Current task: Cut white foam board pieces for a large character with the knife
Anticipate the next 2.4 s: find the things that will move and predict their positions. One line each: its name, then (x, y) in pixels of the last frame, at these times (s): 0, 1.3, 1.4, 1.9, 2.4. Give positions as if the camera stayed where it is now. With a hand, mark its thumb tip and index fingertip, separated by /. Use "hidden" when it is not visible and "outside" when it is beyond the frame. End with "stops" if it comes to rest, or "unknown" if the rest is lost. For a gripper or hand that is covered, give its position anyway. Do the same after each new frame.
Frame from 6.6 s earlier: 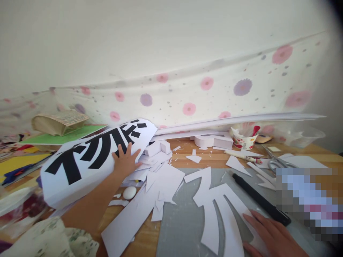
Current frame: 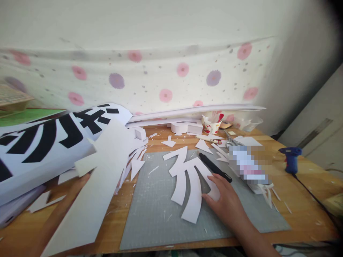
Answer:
long notched white foam board offcut: (96, 186) (122, 172) stops
left hand: (96, 173)/(110, 174) (114, 175)/(116, 173) (113, 174)/(116, 173) (114, 176)/(117, 174) (117, 175)/(119, 173)

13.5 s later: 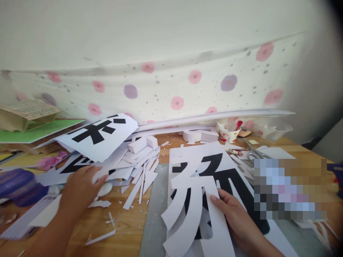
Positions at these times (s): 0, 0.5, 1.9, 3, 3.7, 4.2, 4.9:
white foam character cutout: (197, 196) (193, 191) (193, 193) (193, 190) (192, 188) (194, 193) (197, 195)
curled paper sheet with black crossed-stroke character: (99, 133) (99, 133) (94, 121) (106, 131) stops
left hand: (108, 170)/(108, 165) (137, 144)/(134, 141) (85, 128)/(80, 123) (140, 148)/(138, 144) (142, 146)/(141, 143) (125, 150)/(123, 147) (135, 185)/(137, 176)

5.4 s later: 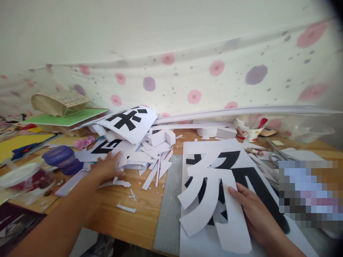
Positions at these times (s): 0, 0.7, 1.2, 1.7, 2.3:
white foam character cutout: (212, 186) (208, 188) (196, 196) (214, 219) (186, 189)
long notched white foam board offcut: (115, 157) (113, 171) (163, 171) (231, 179) (300, 248)
left hand: (125, 166)/(122, 153) (98, 206)/(96, 174) (152, 195)/(144, 166) (185, 186)/(186, 162) (171, 189)/(167, 176)
right hand: (224, 187)/(221, 183) (221, 188)/(218, 184) (205, 182)/(201, 179) (219, 186)/(215, 182) (283, 200)/(280, 207)

